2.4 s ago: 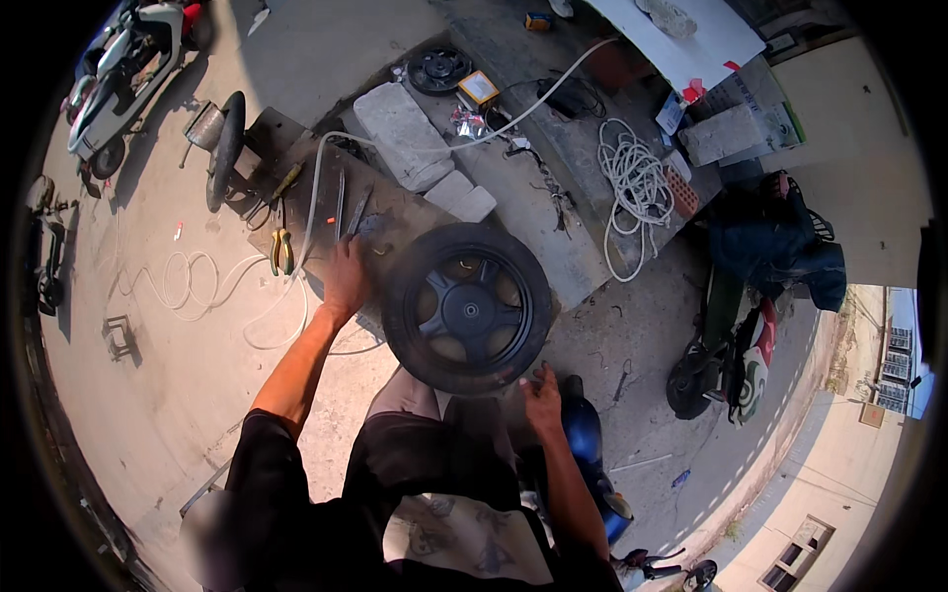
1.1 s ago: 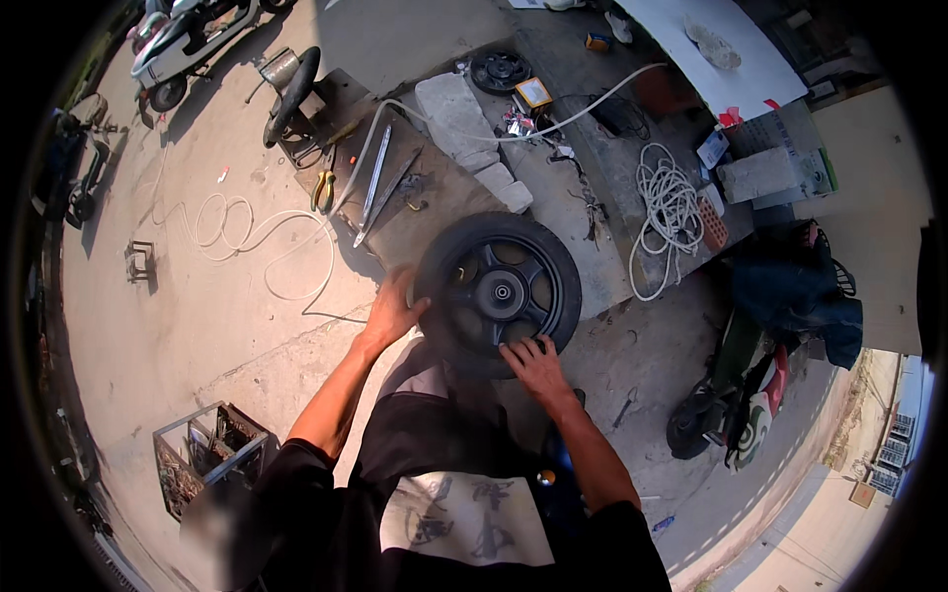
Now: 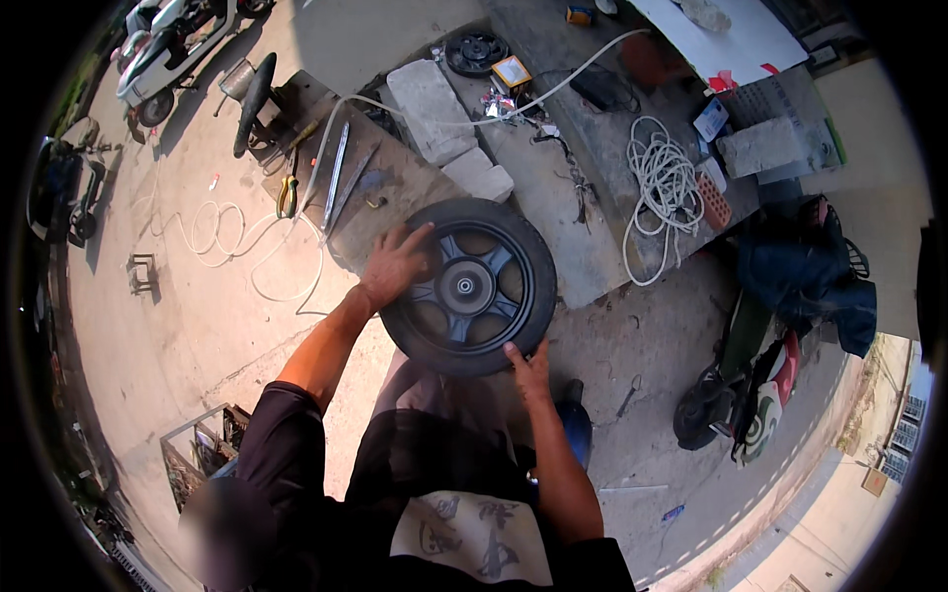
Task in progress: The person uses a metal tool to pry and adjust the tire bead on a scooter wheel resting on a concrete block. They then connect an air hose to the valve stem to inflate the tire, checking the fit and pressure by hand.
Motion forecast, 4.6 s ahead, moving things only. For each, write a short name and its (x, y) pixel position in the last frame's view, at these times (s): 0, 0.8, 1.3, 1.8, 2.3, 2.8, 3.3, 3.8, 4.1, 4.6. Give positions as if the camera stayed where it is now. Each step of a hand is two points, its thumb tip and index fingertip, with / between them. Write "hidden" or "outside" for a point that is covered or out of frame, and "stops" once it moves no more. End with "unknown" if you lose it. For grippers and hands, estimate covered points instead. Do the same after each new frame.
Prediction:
left hand: (419, 270)/(422, 262) (411, 293)/(379, 268) (286, 231)/(247, 197) (268, 416)/(264, 410) (302, 518)/(312, 521) (253, 485)/(264, 487) (189, 435)/(197, 436) (145, 397)/(149, 398) (124, 370)/(126, 369) (132, 361)/(136, 364)
right hand: (505, 343)/(533, 326) (523, 320)/(559, 303) (543, 364)/(558, 350) (458, 361)/(466, 353) (397, 358)/(406, 354) (301, 339)/(311, 339) (208, 287)/(215, 287) (184, 319)/(189, 318) (176, 313)/(176, 313) (112, 243)/(117, 243)

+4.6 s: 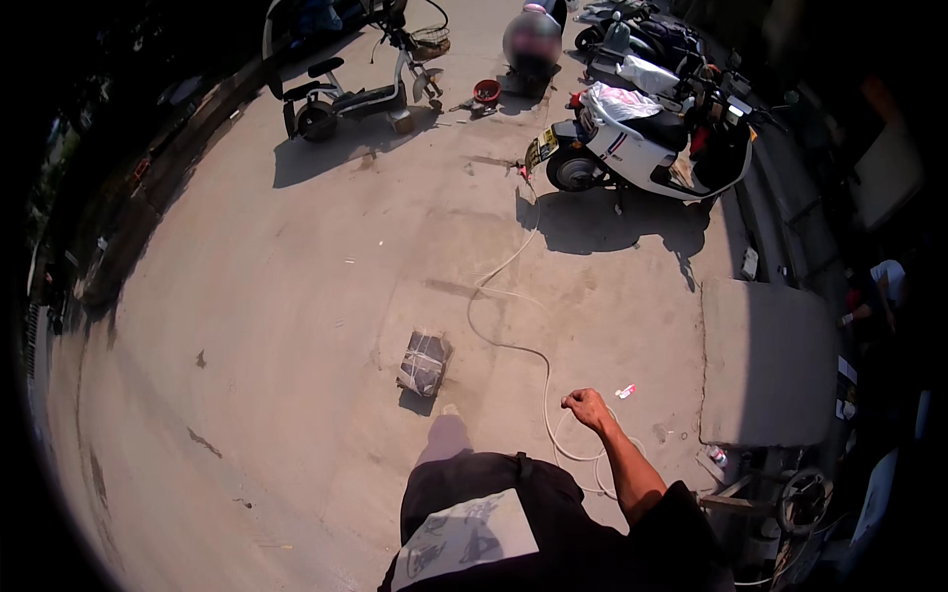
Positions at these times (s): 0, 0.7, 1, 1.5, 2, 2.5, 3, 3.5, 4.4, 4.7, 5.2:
long white air hose: (550, 407) (550, 407) (531, 338) (500, 368) (466, 318) (521, 452) (654, 466) (816, 491) (781, 524) (793, 564) hidden
pink tire inflator gun with gauge and teal hose: (524, 172) (524, 172) (524, 172) (524, 172) (564, 140) (612, 196) (675, 289) (831, 432) outside outside hidden
left hand: (419, 545)/(418, 548) (420, 259)/(423, 260) (425, 239)/(428, 242) (422, 217)/(426, 217) (477, 228)/(486, 236) (541, 228)/(543, 225) (730, 286)/(718, 272) (870, 389)/(863, 399) unknown
right hand: (563, 400)/(566, 405) (569, 380)/(568, 388) (511, 284)/(512, 289) (486, 313)/(489, 320) (519, 252)/(524, 259) (695, 484)/(668, 498) (708, 524)/(705, 558) (635, 471)/(626, 465) outside outside unknown

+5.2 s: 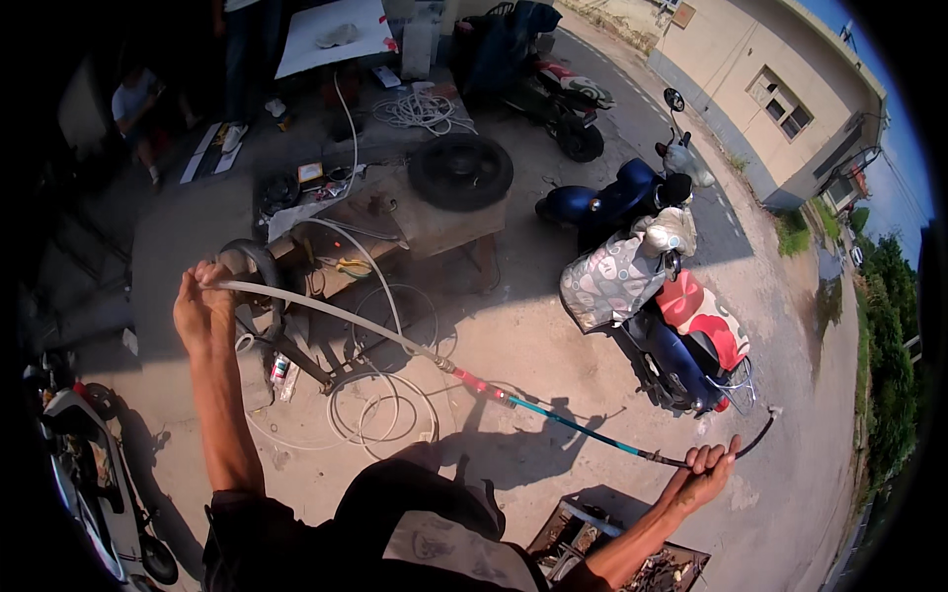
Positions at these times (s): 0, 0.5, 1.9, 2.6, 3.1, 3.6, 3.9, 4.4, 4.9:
long white air hose: (326, 306) (410, 117) (345, 287) (394, 271) stops
pink tire inflator gun with gauge and teal hose: (480, 385) (477, 317) (421, 206) (430, 186) (435, 201) (442, 199) stops
left hand: (186, 269)/(191, 273) (220, 186)/(237, 174) (343, 271)/(346, 273) (474, 197)/(468, 191) (482, 200)/(479, 198) stops
right hand: (735, 456)/(736, 436) (748, 224)/(745, 213) (539, 163)/(530, 160) (520, 155)/(510, 158) (494, 194)/(494, 188) (490, 188)/(488, 182) (490, 190)/(489, 184) (489, 197)/(488, 191) (486, 198)/(486, 190)

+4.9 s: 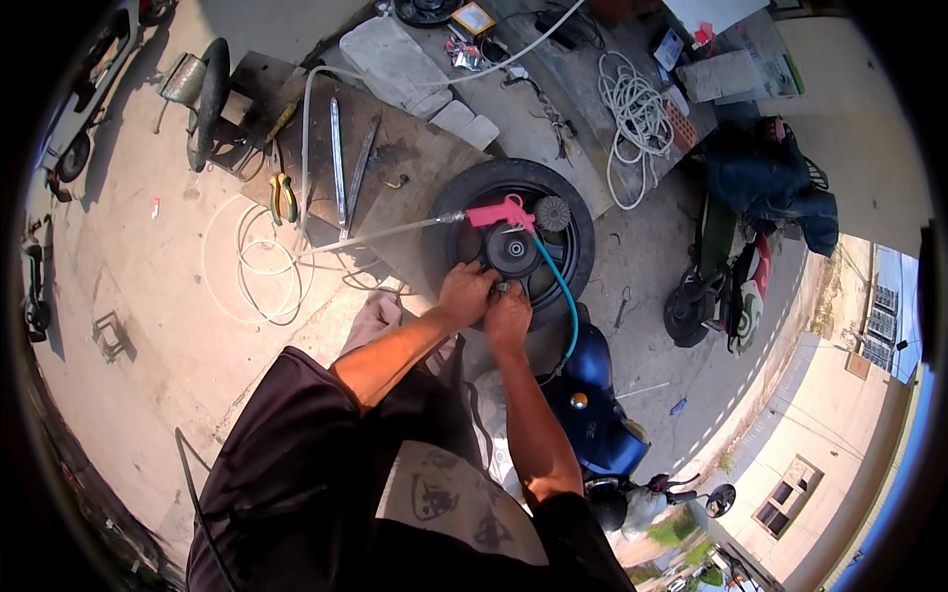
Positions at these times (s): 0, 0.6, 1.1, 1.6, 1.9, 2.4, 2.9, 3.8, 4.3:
black scooter wheel with tire: (511, 247) (511, 247) (511, 247) (511, 247) (511, 247) (511, 245) (547, 297) (567, 276) (564, 298)
pink tire inflator gun with gauge and teal hose: (502, 213) (507, 208) (509, 208) (498, 200) (427, 203) (317, 358) (294, 329) (351, 288) (351, 310)
left hand: (493, 295)/(496, 283) (494, 235)/(484, 194) (493, 223)/(483, 204) (481, 222)/(468, 199) (422, 240)/(401, 192) (354, 362)/(310, 350) (324, 356)/(315, 343) (348, 304)/(336, 304) (350, 325)/(337, 322)
right hand: (491, 291)/(508, 283) (478, 319)/(514, 297) (473, 337)/(508, 305) (578, 365)/(601, 356) (602, 303)/(614, 300) (545, 205)/(570, 182) (586, 309)/(613, 269) (582, 334)/(648, 315) (568, 368)/(633, 360)

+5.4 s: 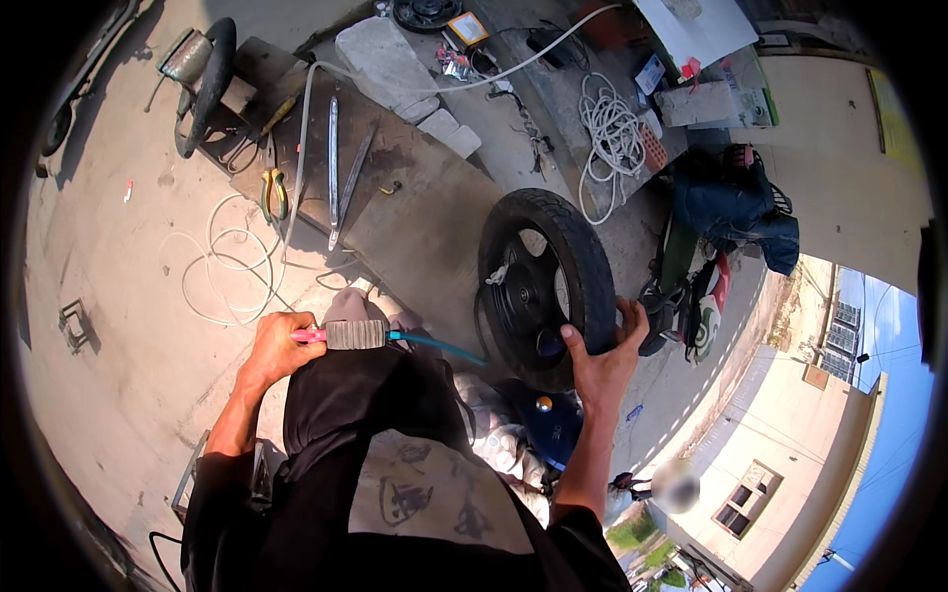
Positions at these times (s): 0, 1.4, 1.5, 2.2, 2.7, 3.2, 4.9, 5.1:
black scooter wheel with tire: (544, 290) (551, 277) (555, 278) (543, 284) (430, 277) (430, 288) (557, 314) (556, 319)
long white air hose: (240, 263) (242, 262) (246, 258) (278, 248) (273, 248) (273, 252) (258, 255) (250, 300)
pink tire inflator gun with gauge and teal hose: (323, 336) (296, 337) (274, 328) (236, 292) (218, 309) (224, 312) (236, 293) (228, 281)
left hand: (319, 346)/(304, 340) (293, 350)/(281, 343) (275, 342)/(265, 335) (248, 310)/(239, 317) (234, 326)/(225, 335) (238, 325)/(232, 334) (220, 304)/(209, 300) (214, 293)/(200, 290)
right hand: (568, 327)/(638, 299) (569, 281)/(611, 266) (575, 279)/(602, 261) (511, 302)/(534, 277) (367, 346)/(405, 307) (373, 367)/(405, 324) (634, 321)/(599, 316) (635, 334)/(591, 324)

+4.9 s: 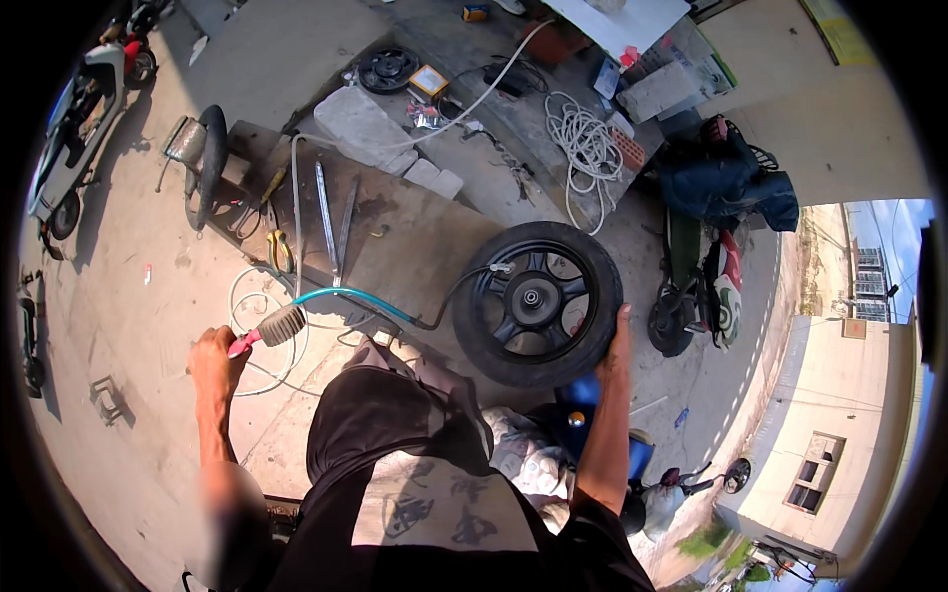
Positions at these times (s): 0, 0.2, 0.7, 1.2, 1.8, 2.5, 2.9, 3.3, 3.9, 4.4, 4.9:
black scooter wheel with tire: (535, 302) (534, 308) (530, 308) (532, 290) (539, 301) (539, 263) (537, 299) (528, 293) (532, 292) (519, 297) (473, 276)
long white air hose: (270, 303) (266, 343) (272, 338) (278, 336) (281, 341) (271, 331) (278, 330) (239, 299) (249, 288) (248, 291) (283, 294)
pink tire inflator gun with gauge and teal hose: (253, 337) (246, 328) (237, 318) (226, 332) (227, 329) (243, 310) (239, 321) (267, 319) (286, 302) (280, 312) (268, 362)
left hand: (240, 348)/(230, 345) (234, 339)/(221, 336) (229, 329)/(217, 331) (226, 340)/(219, 348) (239, 337)/(230, 343) (255, 318)/(246, 325) (254, 327)/(249, 332) (274, 326)/(265, 335) (294, 311)/(283, 317) (299, 335)/(289, 335) (284, 374)/(278, 378)
right hand: (630, 304)/(596, 310) (635, 317)/(589, 318) (617, 319)/(578, 319) (582, 253)/(604, 238) (565, 279)/(612, 237) (539, 313)/(610, 293) (570, 301)/(610, 269) (569, 265)/(595, 236) (570, 269)/(599, 246) (532, 289)/(572, 248) (526, 313)/(545, 305)

